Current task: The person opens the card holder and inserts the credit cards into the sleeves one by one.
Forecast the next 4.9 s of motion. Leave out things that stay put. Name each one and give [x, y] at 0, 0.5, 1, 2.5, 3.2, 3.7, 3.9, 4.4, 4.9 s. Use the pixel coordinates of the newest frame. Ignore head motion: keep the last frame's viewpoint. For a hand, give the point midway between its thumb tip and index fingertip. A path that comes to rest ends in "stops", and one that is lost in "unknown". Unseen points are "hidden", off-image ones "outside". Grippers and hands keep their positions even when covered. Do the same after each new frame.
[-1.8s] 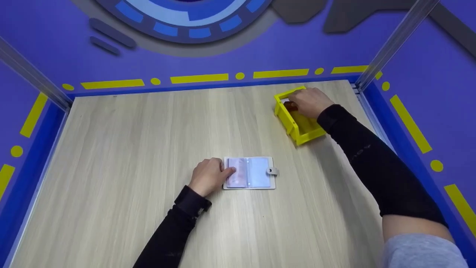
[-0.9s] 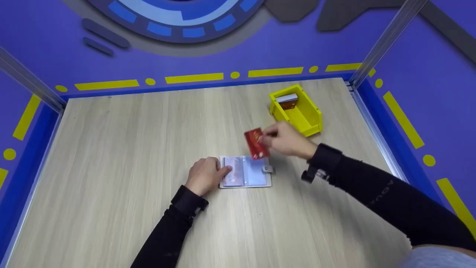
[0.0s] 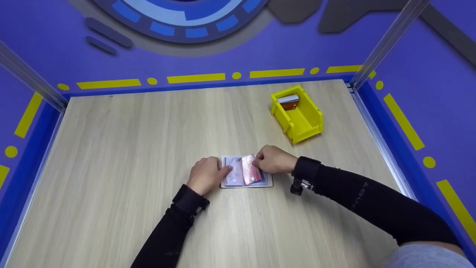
red credit card: [251, 169] [242, 171] [243, 170] [234, 171] [234, 171] hidden hidden hidden hidden
right hand: [259, 170] [253, 170] [254, 170] [255, 163] [246, 160] [236, 164] [234, 167] [255, 134] [289, 108]

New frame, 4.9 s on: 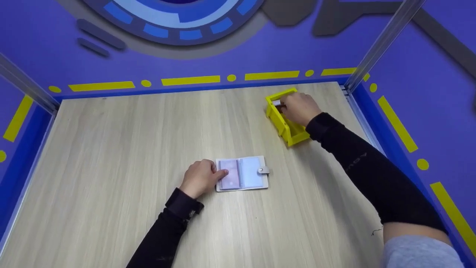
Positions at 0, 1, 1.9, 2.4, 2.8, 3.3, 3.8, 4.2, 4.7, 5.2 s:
red credit card: [284, 106] [282, 104] [251, 162] [247, 172] [249, 172] [248, 177] [245, 172] [244, 171] [244, 170] [236, 172]
right hand: [284, 110] [291, 103] [259, 163] [255, 173] [258, 173] [257, 174] [254, 172] [251, 171] [252, 170] [246, 173]

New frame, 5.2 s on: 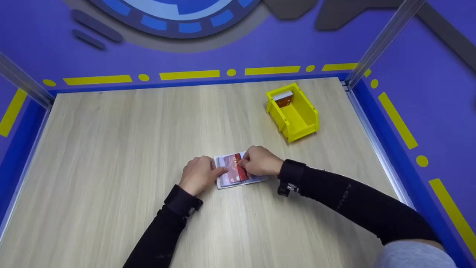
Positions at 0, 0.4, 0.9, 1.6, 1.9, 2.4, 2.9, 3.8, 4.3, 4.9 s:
right hand: [246, 170] [243, 170] [256, 160] [257, 161] [244, 158] [231, 162] [239, 157] [288, 100] [284, 101] [290, 100]

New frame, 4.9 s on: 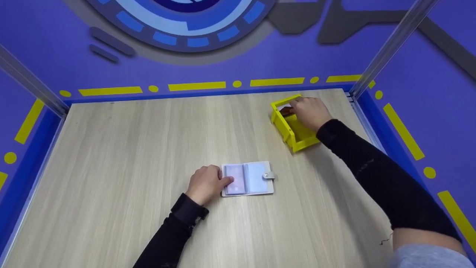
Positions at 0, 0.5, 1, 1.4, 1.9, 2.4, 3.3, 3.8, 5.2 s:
red credit card: [288, 111] [279, 120] [257, 178] [253, 180] [249, 178] [238, 178] [235, 179] [235, 179] hidden
left hand: [229, 184] [229, 184] [228, 185] [228, 183] [230, 185] [229, 184] [229, 184] [230, 184] [231, 174]
right hand: [294, 111] [286, 119] [266, 175] [262, 178] [258, 176] [249, 180] [269, 182] [278, 171] [236, 179]

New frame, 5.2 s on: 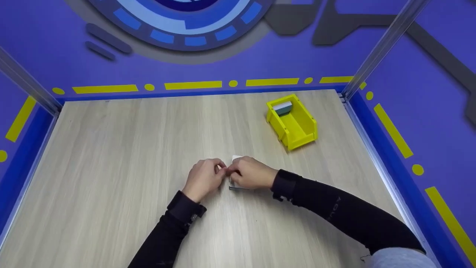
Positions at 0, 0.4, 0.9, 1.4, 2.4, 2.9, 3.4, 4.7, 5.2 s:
white card holder with clear sleeves: [240, 173] [241, 173] [241, 173] [241, 172] [247, 154] [241, 167] stops
left hand: [228, 171] [229, 172] [231, 177] [231, 180] [229, 175] [232, 177] stops
right hand: [233, 177] [236, 179] [241, 178] [250, 172] [252, 158] [245, 176] [257, 171] [254, 168] [252, 170]

